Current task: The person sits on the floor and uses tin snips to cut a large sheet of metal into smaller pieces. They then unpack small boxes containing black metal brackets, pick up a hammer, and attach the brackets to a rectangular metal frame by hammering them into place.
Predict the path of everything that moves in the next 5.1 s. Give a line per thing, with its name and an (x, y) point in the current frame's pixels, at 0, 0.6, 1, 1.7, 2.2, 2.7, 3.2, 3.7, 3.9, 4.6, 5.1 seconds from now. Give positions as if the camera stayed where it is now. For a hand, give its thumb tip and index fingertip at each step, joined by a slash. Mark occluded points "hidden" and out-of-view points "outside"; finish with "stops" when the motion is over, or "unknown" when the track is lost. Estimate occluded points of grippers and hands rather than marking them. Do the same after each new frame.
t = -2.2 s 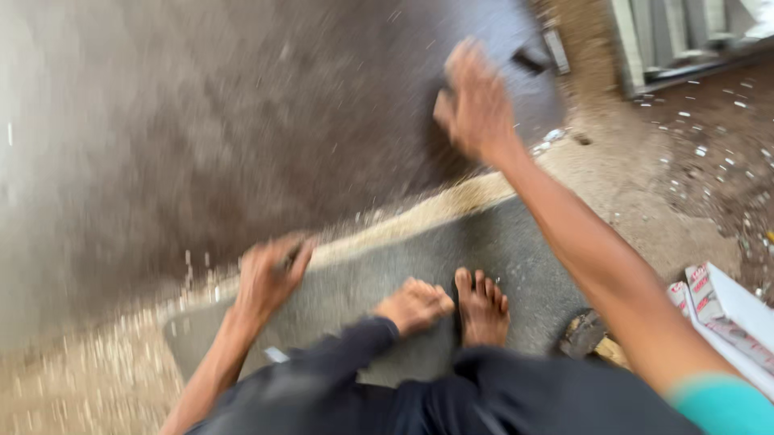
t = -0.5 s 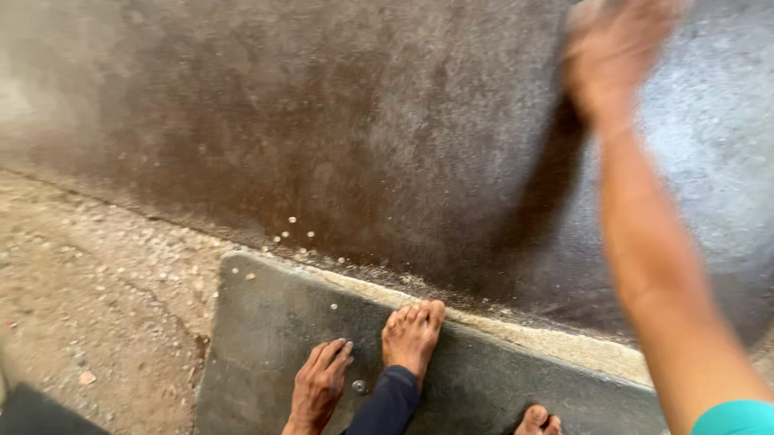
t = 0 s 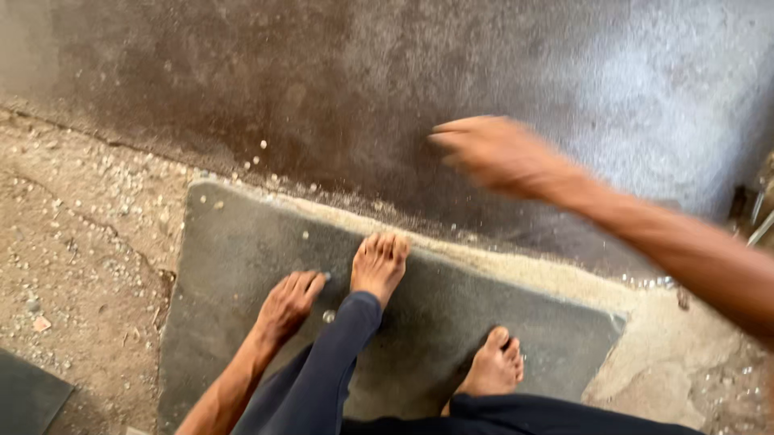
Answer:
small white cardboard box of brackets: hidden hidden hidden hidden hidden hidden outside outside outside outside (680, 418)
small white cardboard box of brackets: hidden hidden hidden hidden hidden hidden hidden hidden hidden outside (697, 416)
small white cardboard box of brackets: hidden hidden hidden hidden hidden outside outside outside outside (591, 216) (576, 203)
small white cardboard box of brackets: hidden hidden hidden hidden hidden outside outside outside outside (591, 252) (666, 239)
blue plastic string: hidden hidden hidden hidden hidden hidden hidden hidden hidden (603, 224) (600, 209)
left hand: (307, 293)/(318, 277) (226, 414)/(232, 393) (199, 306)/(210, 286) (308, 368)/(325, 331) (574, 228)/(585, 219) (591, 303)/(591, 301) (664, 416)/(661, 398) outside outside (602, 257)/(650, 217) (678, 408)/(670, 378)
right hand: (449, 159)/(434, 134) (386, 373)/(362, 343) (340, 389)/(308, 368) (397, 382)/(373, 364) (636, 295)/(678, 274) (489, 345)/(521, 367) outside unknown

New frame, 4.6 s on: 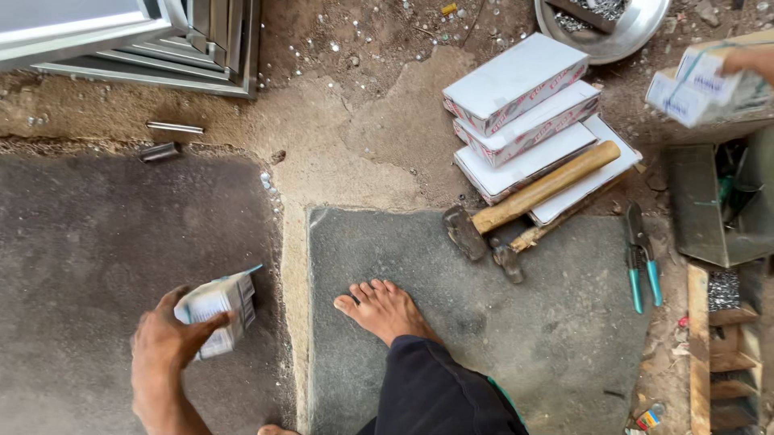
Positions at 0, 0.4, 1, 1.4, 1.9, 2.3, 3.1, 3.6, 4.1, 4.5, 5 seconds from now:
small white cardboard box of brackets: (714, 73) (368, 193) (301, 234) (268, 250) (267, 263) (282, 277) (204, 238) (161, 253) (367, 78) hidden hidden
small white cardboard box of brackets: (680, 99) (333, 224) (268, 258) (219, 288) (226, 304) (226, 304) (226, 304) (226, 304) (226, 304) (254, 268) (204, 305)
small white cardboard box of brackets: (218, 302) (184, 322) stops
small white cardboard box of brackets: (224, 336) (180, 301) stops
blue plastic string: hidden (366, 189) (301, 259) (286, 288) (313, 289) (255, 314) (255, 314) (255, 314) (255, 314) (289, 294) hidden
blue plastic string: (224, 284) (200, 315) stops
pile of black metal brackets: hidden hidden hidden hidden hidden hidden hidden (125, 275) (27, 350) stops
left hand: (236, 306)/(191, 272) (346, 218)/(340, 197) (281, 249)/(256, 233) (290, 296)/(281, 285) (333, 327)/(329, 305) (263, 311)/(242, 279) (158, 251)/(165, 221) (143, 244)/(123, 230) (231, 249)/(190, 216) (284, 262)/(223, 231) (200, 289)/(234, 237)
right hand: (629, 115)/(663, 85) (576, 121)/(577, 75) (287, 219)/(275, 189) (316, 271)/(295, 262) (320, 300)/(281, 273) (293, 325)/(250, 241) (232, 221)/(204, 211) (211, 193)/(194, 144) (328, 160)/(300, 143) (319, 284)/(311, 278) (348, 275)/(319, 194)

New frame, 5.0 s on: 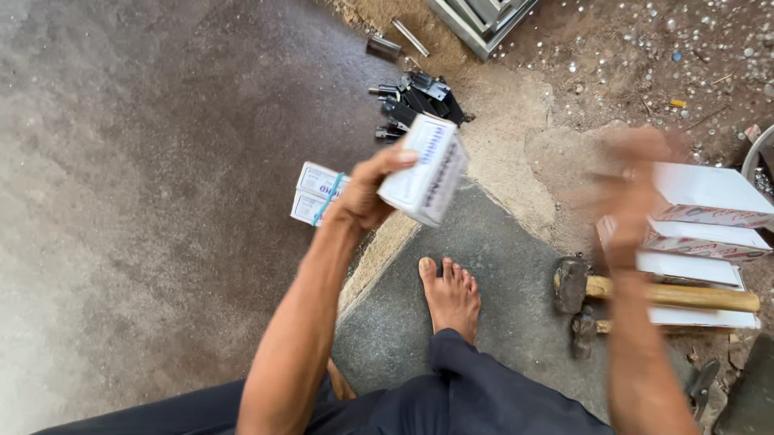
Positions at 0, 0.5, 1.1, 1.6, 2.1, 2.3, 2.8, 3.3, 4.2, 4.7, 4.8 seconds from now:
small white cardboard box of brackets: (424, 169) (419, 147) (425, 135) (461, 142) (507, 123) (508, 122) (529, 171) hidden hidden hidden hidden
small white cardboard box of brackets: (321, 182) (321, 182) (321, 182) (321, 182) (321, 182) (321, 182) (321, 182) (338, 182) (332, 218) (370, 249) (384, 251)
small white cardboard box of brackets: (311, 210) (311, 210) (311, 210) (311, 210) (311, 210) (311, 210) (311, 210) (322, 231) (331, 248) (338, 267) (368, 248)
blue plastic string: (330, 196) (330, 196) (330, 196) (330, 196) (330, 196) (330, 196) (330, 196) (340, 181) (334, 208) (330, 225) (329, 229)
left hand: (406, 157)/(435, 138) (389, 100)/(437, 112) (389, 113)/(439, 114) (429, 141)/(444, 117) (393, 123)/(409, 106) (446, 107)/(407, 58) (455, 149)/(432, 92) (357, 206)/(330, 176) (346, 226)/(315, 216) (345, 252)/(337, 225) (356, 228)/(356, 204)
right hand: (509, 233)/(555, 151) (426, 197)/(429, 107) (433, 190)/(444, 95) (446, 194)/(457, 96) (509, 146)/(516, 73) (488, 134)/(524, 73) (564, 162)/(548, 131) (362, 193)/(344, 155) (378, 229)/(309, 193) (403, 259)/(362, 211) (409, 269)/(383, 201)

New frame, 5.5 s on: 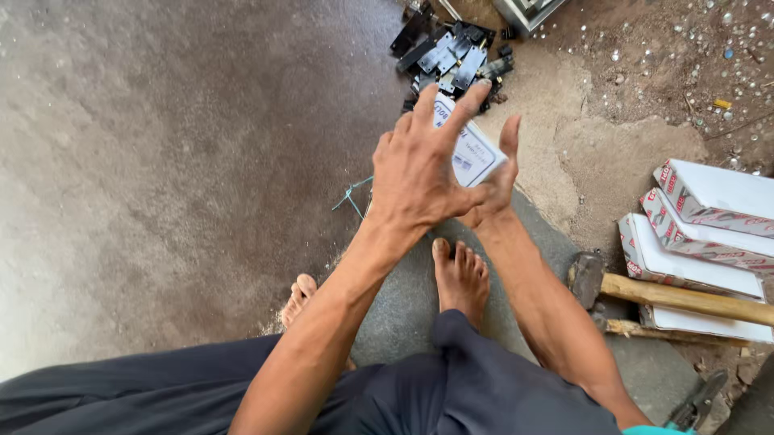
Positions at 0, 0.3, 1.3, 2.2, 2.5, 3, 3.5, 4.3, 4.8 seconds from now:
small white cardboard box of brackets: (468, 147) (458, 136) (372, 132) hidden hidden hidden hidden hidden hidden
small white cardboard box of brackets: (391, 216) (391, 216) (391, 216) (381, 180) (320, 139) (500, 103) (598, 157) hidden hidden
blue plastic string: (353, 195) (353, 195) (353, 195) (406, 227) hidden hidden hidden hidden hidden
left hand: (488, 178)/(465, 78) (475, 178)/(451, 89) (389, 119)/(337, 93) (366, 160)/(356, 143) (290, 127)/(319, 105) (389, 112)/(421, 107) (490, 58)/outside outside outside
right hand: (532, 110)/(449, 91) (529, 112)/(436, 102) (550, 28)/(524, 13) (422, 250)/(417, 243) (553, 224)/(580, 169) (460, 177)/(527, 56) (587, 168)/(598, 128) outside outside

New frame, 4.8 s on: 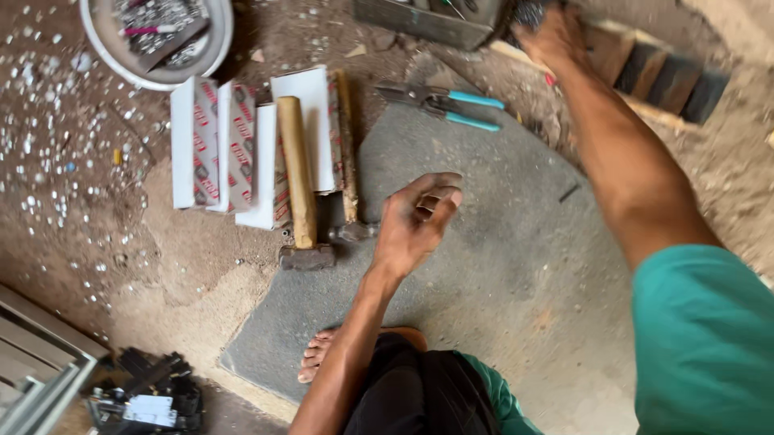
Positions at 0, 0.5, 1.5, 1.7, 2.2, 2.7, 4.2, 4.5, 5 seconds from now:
handful of small rivets: hidden hidden (410, 168) (411, 157) (418, 147) (404, 152) hidden hidden hidden
left hand: (452, 197)/(454, 179) (482, 161)/(482, 154) (407, 147)/(421, 142) (402, 135)/(416, 138) (410, 125)/(432, 128) (393, 129)/(416, 131) outside outside outside
right hand: (518, 30)/(547, 9) (519, 30)/(517, 28) (422, 172)/(405, 163) (442, 133)/(432, 131) unknown

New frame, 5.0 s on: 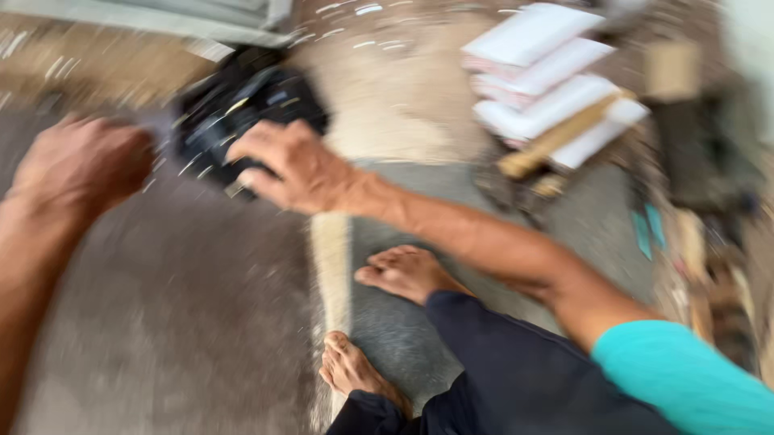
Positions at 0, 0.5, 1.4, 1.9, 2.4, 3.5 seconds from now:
wooden-handled hammer: hidden hidden (771, 217) outside outside (539, 212)
left hand: (153, 159)/(152, 149) (717, 160)/(688, 162) (710, 238)/(685, 240) (663, 246)/(646, 246) (658, 220)/(637, 219) outside/(209, 431)
right hand: (247, 184)/(239, 161) (761, 235)/outside outside outside unknown

